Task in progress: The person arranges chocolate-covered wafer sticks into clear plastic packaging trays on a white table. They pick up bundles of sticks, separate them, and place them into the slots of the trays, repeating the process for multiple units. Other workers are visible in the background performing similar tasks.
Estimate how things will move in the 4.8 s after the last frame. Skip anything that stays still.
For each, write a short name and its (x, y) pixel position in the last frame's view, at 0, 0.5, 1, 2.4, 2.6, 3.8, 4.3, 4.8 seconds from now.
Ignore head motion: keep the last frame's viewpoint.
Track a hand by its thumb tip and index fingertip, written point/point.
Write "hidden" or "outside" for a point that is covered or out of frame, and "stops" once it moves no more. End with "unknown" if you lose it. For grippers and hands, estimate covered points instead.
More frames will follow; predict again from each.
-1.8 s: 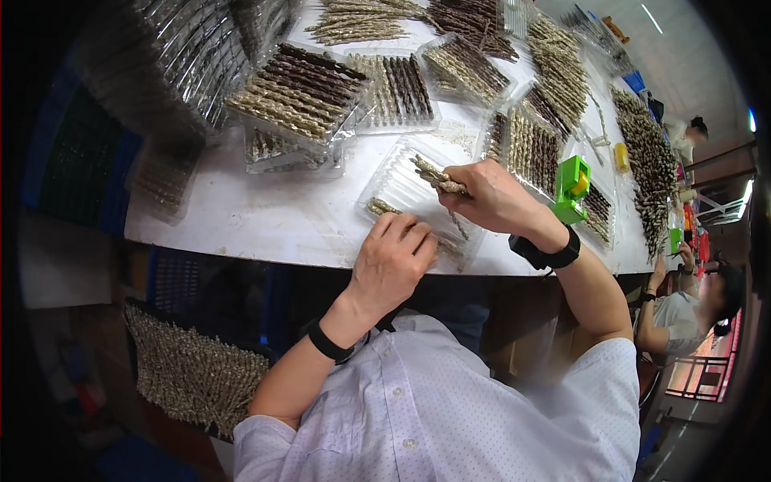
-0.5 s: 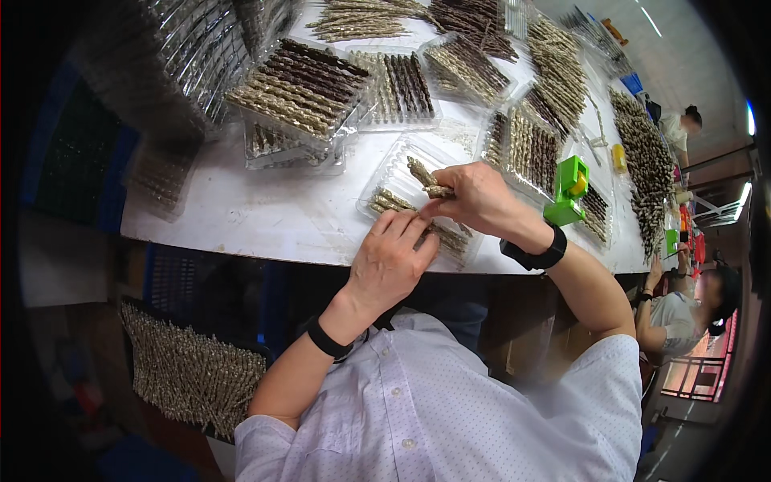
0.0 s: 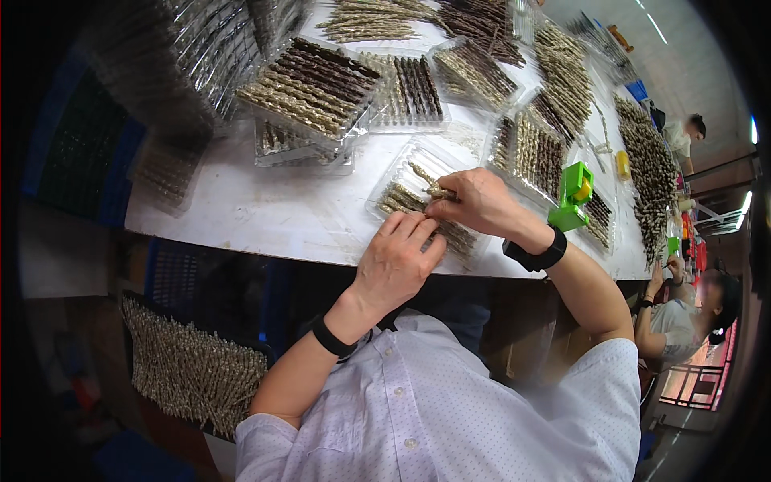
clear plastic slotted tray: (430, 202) (430, 202) (429, 203) (435, 202) (437, 201) (445, 212) (437, 209) (437, 204)
bundle of light wafer sticks: (434, 188) (438, 182) (445, 180) (427, 213) (430, 210) hidden hidden hidden
single light wafer stick: hidden hidden hidden hidden hidden (387, 19) (451, 191) (430, 225)
right hand: (428, 207)/(449, 199) (430, 201)/(451, 195) (439, 187)/(452, 185) (423, 224)/(441, 221) (430, 220)/(442, 215) (391, 25)/(393, 26) (463, 212)/(472, 201) (432, 227)/(433, 224)

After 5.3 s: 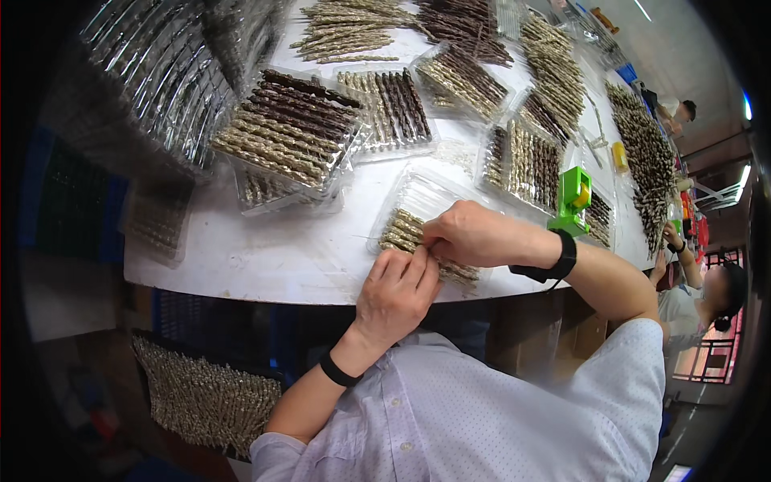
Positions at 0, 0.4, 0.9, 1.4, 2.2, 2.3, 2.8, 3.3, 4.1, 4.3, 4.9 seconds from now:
clear plastic slotted tray: (434, 229) (435, 234) (413, 236) (413, 233) (413, 234) (411, 234) (407, 223) (414, 221) (411, 224) (413, 227) (416, 232)
bundle of dark chocolate sticks: hidden hidden hidden hidden (467, 38) (474, 33) (585, 86) (540, 233) (515, 203) (464, 197) (430, 209)
left hand: (434, 283)/(434, 257) (432, 289)/(431, 261) (419, 290)/(410, 268) (417, 288)/(411, 263) (418, 290)/(411, 265) (417, 290)/(410, 266) (407, 279)/(404, 254) (421, 276)/(426, 253) (432, 285)/(431, 242) (435, 291)/(434, 252) (440, 295)/(438, 258)
right hand: (439, 248)/(440, 242) (489, 25)/(492, 26) (476, 59)/(472, 59) (470, 59)/(465, 45) (476, 52)/(479, 41) (482, 45)/(487, 36) (562, 80)/(566, 79) (514, 232)/(524, 222) (497, 213)/(499, 201) (458, 215)/(457, 194) (437, 223)/(436, 206)

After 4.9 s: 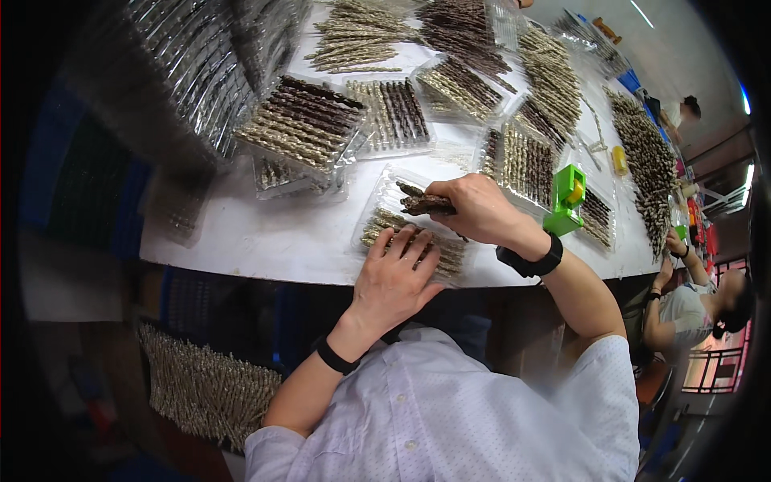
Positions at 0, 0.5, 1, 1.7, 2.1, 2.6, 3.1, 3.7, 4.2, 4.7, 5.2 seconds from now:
bundle of dark chocolate sticks: (429, 204) (429, 192) (428, 192) (433, 168) (442, 174) (437, 203) (446, 198) (452, 177) (451, 171) (434, 188) (433, 169)
right hand: (435, 217)/(434, 202) (429, 212)/(426, 192) (431, 213)/(434, 193) (427, 195)/(434, 173) (429, 200)/(437, 190) (443, 215)/(443, 201) (450, 215)/(449, 200) (446, 195)/(456, 182) (440, 188)/(448, 180) (435, 203)/(444, 188) (431, 183)/(441, 173)

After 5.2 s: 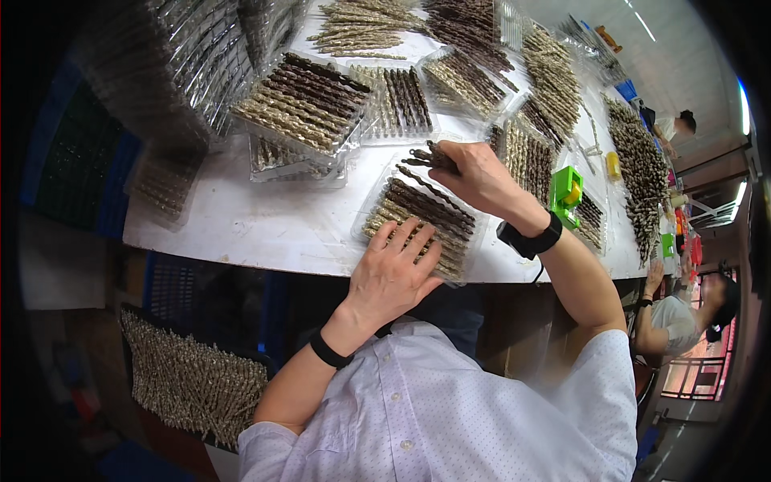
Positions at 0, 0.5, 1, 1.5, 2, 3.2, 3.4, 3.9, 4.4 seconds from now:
bundle of dark chocolate sticks: (436, 160) (444, 150) (462, 152) (450, 169) (432, 168) (437, 165) (438, 172) hidden hidden
right hand: (433, 174)/(443, 164) (429, 169)/(442, 165) (451, 172)/(471, 165) (436, 185)/(448, 168) (427, 179)/(436, 167) (426, 184)/(448, 172) (432, 186)/(449, 173) (424, 176)/(436, 169) (587, 199)/(585, 187)

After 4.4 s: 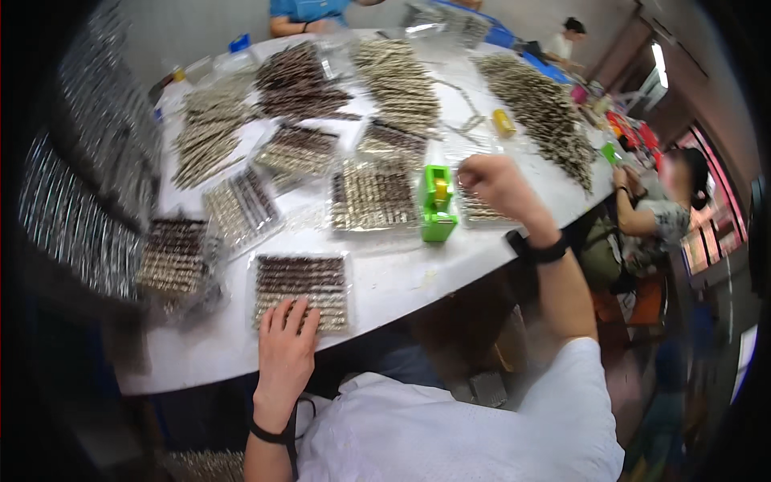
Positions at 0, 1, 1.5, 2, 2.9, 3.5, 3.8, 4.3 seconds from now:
clear plastic slotted tray: (301, 293) (305, 254) (300, 281) (291, 286) (286, 230) stops
clear plastic slotted tray: (472, 152) (475, 113) (451, 150) (413, 241) (370, 317) (302, 317) (350, 288) (350, 297)
left hand: (314, 334)/(316, 310) (307, 291)/(316, 270) (287, 321)/(299, 303) (316, 341)/(311, 316) (302, 274)/(294, 252) (322, 366)/(314, 345) (365, 337)/(364, 323) (374, 348)/(365, 319)
right hand: (469, 186)/(460, 175) (509, 141)/(509, 135) (502, 192)/(500, 187) (489, 261)/(484, 255) (422, 335)/(422, 332) (347, 347)/(352, 340) (409, 316)/(412, 305) (203, 92)/(209, 85)

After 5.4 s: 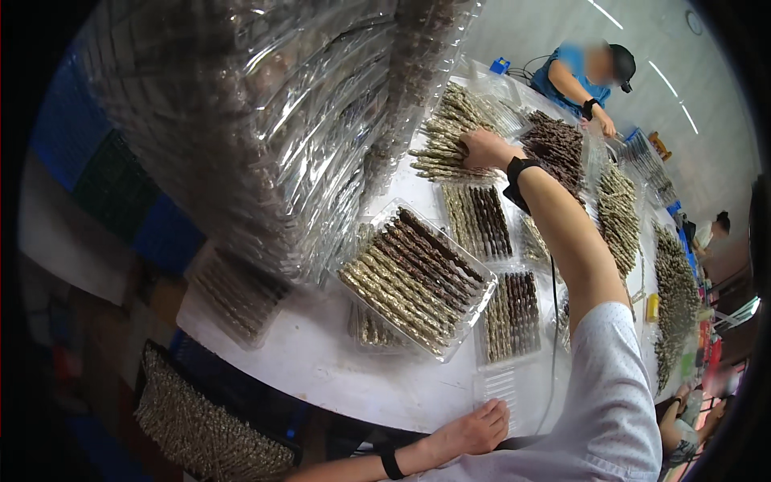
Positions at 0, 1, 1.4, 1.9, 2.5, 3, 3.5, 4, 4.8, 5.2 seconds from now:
clear plastic slotted tray: (506, 395) (508, 393) (510, 394) (524, 402) (534, 412) (524, 408) (534, 394) stops
bundle of light wafer sticks: hidden (471, 133) (487, 120) (587, 310) (563, 388) (544, 388) (532, 398) (531, 391) (532, 389) (524, 384)
left hand: (495, 433)/(502, 416) (495, 429)/(502, 413) (493, 431)/(500, 416) (480, 432)/(490, 425) (490, 427)/(500, 421) (489, 406)/(500, 399) (498, 408)/(503, 407) (502, 415)/(515, 404) (503, 415)/(513, 404) (505, 414)/(521, 403)
right hand: (466, 165)/(466, 149) (476, 154)/(484, 141) (494, 144)/(498, 136) (584, 342)/(585, 334) (559, 407)/(565, 400) (548, 406)/(556, 396) (533, 416)/(540, 406) (535, 409)/(539, 398) (533, 408)/(538, 398) (524, 401)/(531, 390)

